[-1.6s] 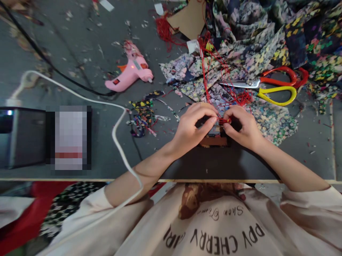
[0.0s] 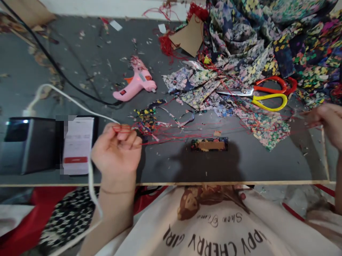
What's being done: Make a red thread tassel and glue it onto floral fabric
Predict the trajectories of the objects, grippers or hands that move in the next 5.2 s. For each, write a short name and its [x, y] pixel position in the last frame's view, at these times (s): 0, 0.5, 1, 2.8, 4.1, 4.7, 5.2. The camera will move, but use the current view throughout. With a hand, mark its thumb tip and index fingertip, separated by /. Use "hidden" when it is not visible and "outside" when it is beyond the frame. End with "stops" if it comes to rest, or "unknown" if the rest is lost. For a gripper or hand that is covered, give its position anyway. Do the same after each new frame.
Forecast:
long red thread: [184, 136] [191, 142] [176, 134] [235, 123] [226, 110] [220, 123] [222, 120]
left hand: [122, 125]/[118, 137] [192, 140]/[192, 147] [214, 143]/[213, 150] [212, 123]/[211, 128] [207, 118]/[204, 124] [212, 123]/[209, 129] [209, 115]/[204, 122]

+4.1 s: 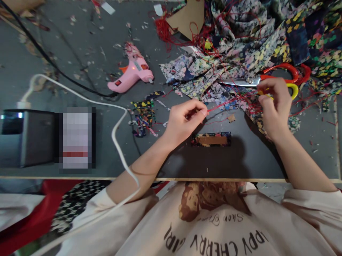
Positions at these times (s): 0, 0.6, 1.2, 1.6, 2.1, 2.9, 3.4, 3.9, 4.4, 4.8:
long red thread: [230, 102] [223, 116] [224, 112] [221, 119] [222, 124] [232, 109] [251, 112] [253, 118] [219, 117] [223, 113]
left hand: [209, 110]/[205, 117] [214, 116]/[211, 123] [210, 107]/[205, 114] [208, 109]/[209, 98] [218, 125]/[218, 123] [213, 112]/[206, 116] [216, 112]/[209, 115] [217, 116]/[212, 119] stops
right hand: [261, 92]/[256, 92] [230, 114]/[230, 122] [234, 112]/[233, 118] [226, 121]/[226, 128] [224, 124]/[223, 130] [254, 102]/[252, 108] unknown

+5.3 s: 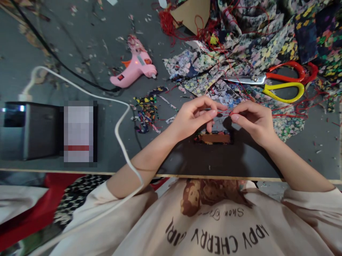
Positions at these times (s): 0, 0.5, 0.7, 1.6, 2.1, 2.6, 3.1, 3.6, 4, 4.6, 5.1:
long red thread: [226, 113] [226, 112] [227, 110] [222, 118] [223, 117] [222, 118] stops
left hand: [222, 113]/[213, 115] [222, 116]/[216, 116] [220, 112]/[213, 112] [225, 119]/[218, 120] [222, 117]/[216, 119] [224, 118]/[219, 119] [226, 122]/[220, 121] [219, 123]/[215, 125] [222, 119]/[219, 122] [221, 123]/[216, 125] [220, 122]/[216, 125]
right hand: [229, 116]/[230, 118] [230, 115]/[228, 117] [239, 107]/[236, 114] [225, 118]/[223, 122] [226, 118]/[224, 122] [224, 120]/[224, 125] [222, 122]/[223, 128] [225, 120]/[224, 124] [226, 118]/[225, 123] [226, 119]/[224, 124] [230, 117]/[228, 125]

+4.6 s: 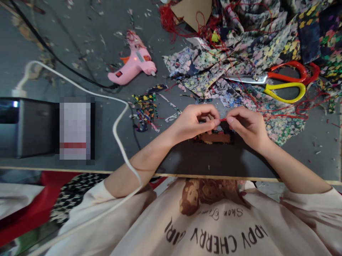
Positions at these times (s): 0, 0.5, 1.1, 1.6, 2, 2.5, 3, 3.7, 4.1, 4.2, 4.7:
left hand: [221, 123]/[217, 124] [220, 122]/[216, 125] [228, 127]/[216, 127] [218, 121]/[218, 124] [220, 124]/[216, 125] [222, 122]/[219, 120] [222, 124]/[216, 125] [224, 126]/[220, 122] [223, 123]/[219, 122] [223, 122]/[219, 123] [220, 122]/[218, 122]
right hand: [227, 118]/[224, 124] [231, 116]/[229, 124] [221, 125]/[220, 125] [224, 122]/[225, 129] [223, 123]/[224, 129] [225, 121]/[225, 129] stops

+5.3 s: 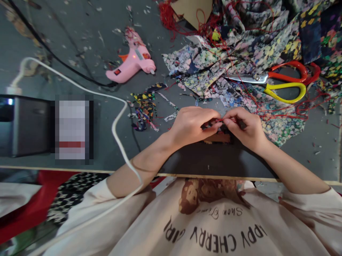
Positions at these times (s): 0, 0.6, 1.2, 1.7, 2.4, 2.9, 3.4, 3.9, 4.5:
long red thread: [222, 121] [221, 119] [222, 119] [219, 111] [221, 112] [221, 116] [219, 116] [212, 105] [222, 124]
left hand: [224, 123]/[219, 121] [219, 120]/[217, 122] [222, 122]/[219, 122] [211, 106]/[210, 112] [196, 79]/[194, 94] [210, 102]/[202, 111] [213, 109]/[214, 112] [183, 79]/[183, 86] [226, 126]/[219, 129]
right hand: [225, 120]/[223, 124] [226, 120]/[223, 123] [225, 121]/[222, 124] [228, 118]/[224, 122] [228, 116]/[225, 120] [228, 115]/[224, 119] [224, 124]/[221, 127] [233, 114]/[229, 120] [225, 122]/[223, 128]

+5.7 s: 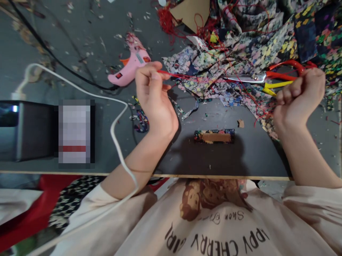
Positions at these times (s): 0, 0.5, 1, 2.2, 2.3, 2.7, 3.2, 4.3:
long red thread: [214, 79] [217, 84] [223, 117] [208, 95] [215, 96] [212, 98] [213, 101] [200, 94]
left hand: [154, 75]/[160, 77] [181, 92]/[186, 96] [223, 119]/[219, 124] [193, 102]/[194, 101] [205, 109]/[204, 106] [221, 127]/[224, 127] [217, 119]/[217, 120] [180, 82]/[179, 86]
right hand: [309, 68]/[301, 81] [265, 88]/[260, 96] [229, 118]/[227, 123] [273, 90]/[265, 99] [259, 97]/[252, 104] [228, 121]/[226, 124] [233, 114]/[229, 118] [263, 83]/[255, 103]

